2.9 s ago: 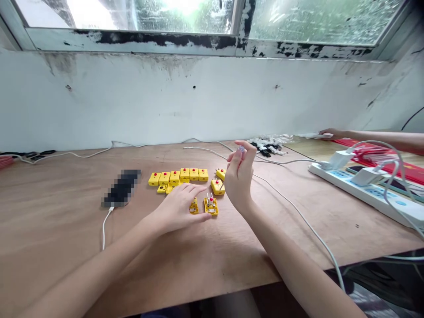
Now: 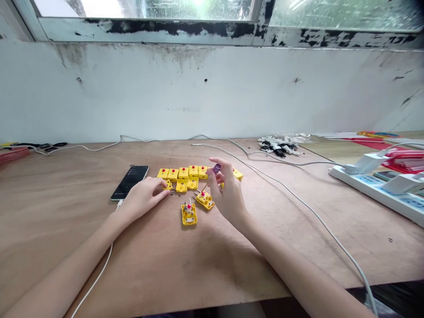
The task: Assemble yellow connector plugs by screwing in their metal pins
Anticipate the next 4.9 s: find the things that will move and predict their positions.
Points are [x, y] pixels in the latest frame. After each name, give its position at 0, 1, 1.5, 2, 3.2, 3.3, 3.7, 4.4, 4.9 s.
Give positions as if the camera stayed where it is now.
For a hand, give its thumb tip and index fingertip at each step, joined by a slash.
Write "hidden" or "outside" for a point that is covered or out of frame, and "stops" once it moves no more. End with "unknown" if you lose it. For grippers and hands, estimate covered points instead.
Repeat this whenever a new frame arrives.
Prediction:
purple-handled screwdriver: [217, 170] [215, 171] [208, 176] [207, 178] [199, 179] [202, 178] [202, 178] [214, 174] [200, 205]
small yellow plug cover with hole: [168, 185] [189, 204] [189, 203] [189, 204] [188, 205] [188, 205] [187, 205] [187, 208] [186, 209]
left hand: [169, 190]/[166, 191] [188, 212]/[194, 198] [185, 206]/[192, 200] [187, 207]/[192, 200] [188, 210]/[187, 204] [188, 210]/[187, 203] [188, 209]/[189, 203] [187, 213]/[186, 206] [185, 214]/[187, 208]
right hand: [209, 173]/[209, 162] [208, 174]/[206, 164] [201, 178]/[198, 169] [202, 178]/[200, 169] [194, 181]/[190, 175] [195, 181]/[192, 174] [197, 181]/[194, 175] [208, 175]/[203, 170] [192, 211]/[197, 213]

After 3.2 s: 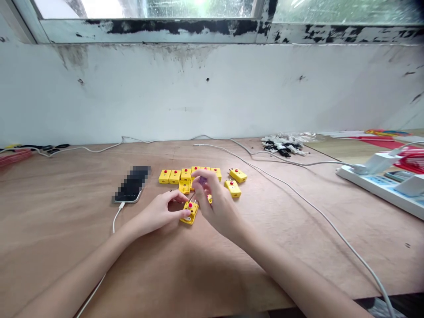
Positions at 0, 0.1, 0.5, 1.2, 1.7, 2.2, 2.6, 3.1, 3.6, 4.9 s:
purple-handled screwdriver: [202, 181] [205, 179] [206, 180] [218, 176] [203, 207] [203, 208] [204, 209] [206, 209] [208, 207] [214, 199]
small yellow plug cover with hole: [191, 208] [190, 207] [190, 207] [189, 210] [189, 211] [189, 211] [191, 211] [190, 210] [189, 208] [199, 199]
left hand: [190, 212]/[189, 206] [190, 212]/[189, 205] [191, 212]/[192, 205] [189, 215]/[189, 207] [188, 216]/[190, 210] [188, 216]/[192, 208] [188, 216]/[191, 209] [187, 216]/[190, 211] [186, 213]/[188, 203] [185, 213]/[182, 213]
right hand: [197, 182]/[194, 176] [198, 183]/[195, 176] [200, 182]/[197, 176] [212, 176]/[206, 172] [195, 213]/[200, 216] [197, 212]/[197, 211] [197, 213]/[197, 212] [197, 213]/[196, 211] [197, 211]/[193, 205] [205, 202]/[206, 197]

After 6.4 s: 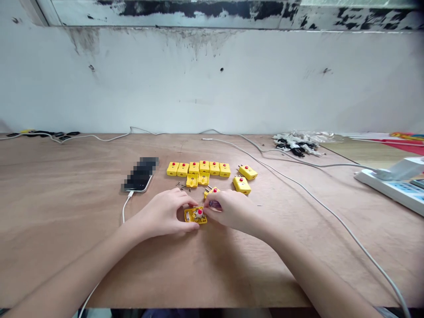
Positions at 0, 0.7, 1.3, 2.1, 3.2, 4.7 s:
purple-handled screwdriver: [215, 204] [220, 206] [221, 205] [223, 198] [228, 186] [230, 185]
open yellow plug body with red button: [195, 216] [197, 217] [197, 217] [196, 216] [198, 215] [202, 209]
left hand: [195, 224]/[199, 208] [194, 211]/[204, 210] [196, 211]/[199, 211] [193, 214]/[196, 213] [203, 223]/[189, 211] [198, 200]/[197, 191]
right hand: [209, 207]/[209, 212] [213, 211]/[211, 217] [212, 210]/[210, 214] [209, 202]/[205, 200] [211, 186]/[211, 192] [210, 185]/[212, 192]

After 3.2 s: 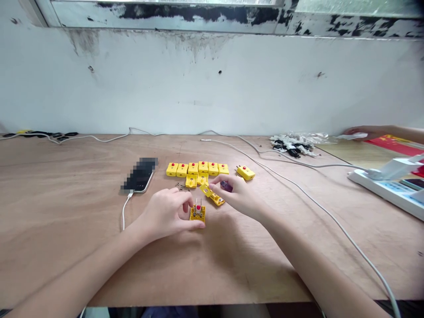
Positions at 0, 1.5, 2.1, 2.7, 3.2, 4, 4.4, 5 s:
purple-handled screwdriver: [227, 186] [228, 185] [223, 192] [218, 198] [217, 197] [219, 200] [215, 202] [215, 207]
small yellow plug cover with hole: [206, 190] [206, 191] [200, 193] [196, 200] [200, 198] [200, 202] [198, 203] [195, 208]
left hand: [203, 223]/[189, 210] [198, 200]/[197, 191] [196, 192]/[197, 189] [198, 192]/[190, 178] [199, 204]/[198, 190] [198, 207]/[199, 204] [196, 207]/[200, 203] [197, 212]/[200, 202]
right hand: [210, 186]/[211, 192] [209, 185]/[212, 192] [204, 192]/[206, 200] [203, 201]/[196, 193] [207, 201]/[205, 199] [208, 203]/[201, 199] [204, 205]/[203, 205] [206, 211]/[205, 214]

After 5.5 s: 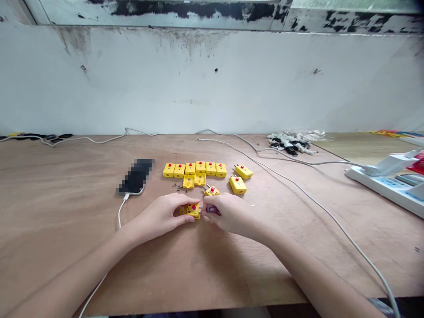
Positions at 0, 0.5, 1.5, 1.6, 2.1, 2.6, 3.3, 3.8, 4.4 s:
purple-handled screwdriver: [212, 209] [211, 209] [211, 213] [211, 213] [206, 219] [214, 215] stops
small yellow plug cover with hole: [193, 209] [193, 208] [177, 195] [175, 196] hidden hidden hidden hidden hidden
left hand: [193, 218]/[201, 203] [193, 216]/[200, 203] [183, 198]/[186, 189] [186, 203]/[189, 193] [189, 218]/[191, 209] [190, 212]/[195, 207] [193, 208]/[193, 209] [193, 208]/[192, 210] [190, 210]/[194, 206]
right hand: [209, 213]/[209, 218] [208, 213]/[208, 216] [206, 213]/[198, 209] [207, 214]/[197, 214] [207, 218]/[196, 218] [205, 212]/[200, 211] [205, 213]/[203, 215] stops

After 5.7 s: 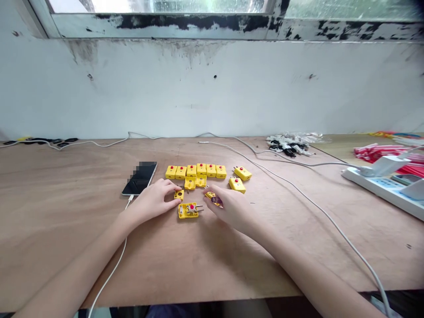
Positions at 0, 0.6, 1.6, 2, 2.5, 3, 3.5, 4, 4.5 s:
purple-handled screwdriver: [217, 201] [217, 204] [213, 209] [215, 207] [214, 211] [213, 208] [215, 205] [221, 204] [220, 211]
open yellow plug body with red button: [188, 211] [189, 210] [190, 209] [190, 210] [190, 210] [189, 210] [193, 210] [194, 200] [195, 203]
small yellow plug cover with hole: [179, 194] [191, 208] [194, 207] [193, 207] [194, 207] [193, 207] [195, 208] [193, 196] [195, 198]
left hand: [181, 199]/[182, 192] [196, 215]/[194, 206] [196, 214]/[197, 203] [197, 214]/[195, 205] [197, 213]/[194, 206] [196, 211]/[193, 208] [196, 211]/[191, 209] [193, 206]/[202, 197] [193, 205]/[197, 198]
right hand: [207, 198]/[205, 197] [207, 203]/[200, 199] [201, 215]/[198, 203] [203, 213]/[199, 203] [204, 211]/[195, 204] [203, 210]/[196, 205] [204, 210]/[199, 204] [201, 207]/[199, 193] [203, 203]/[200, 200]

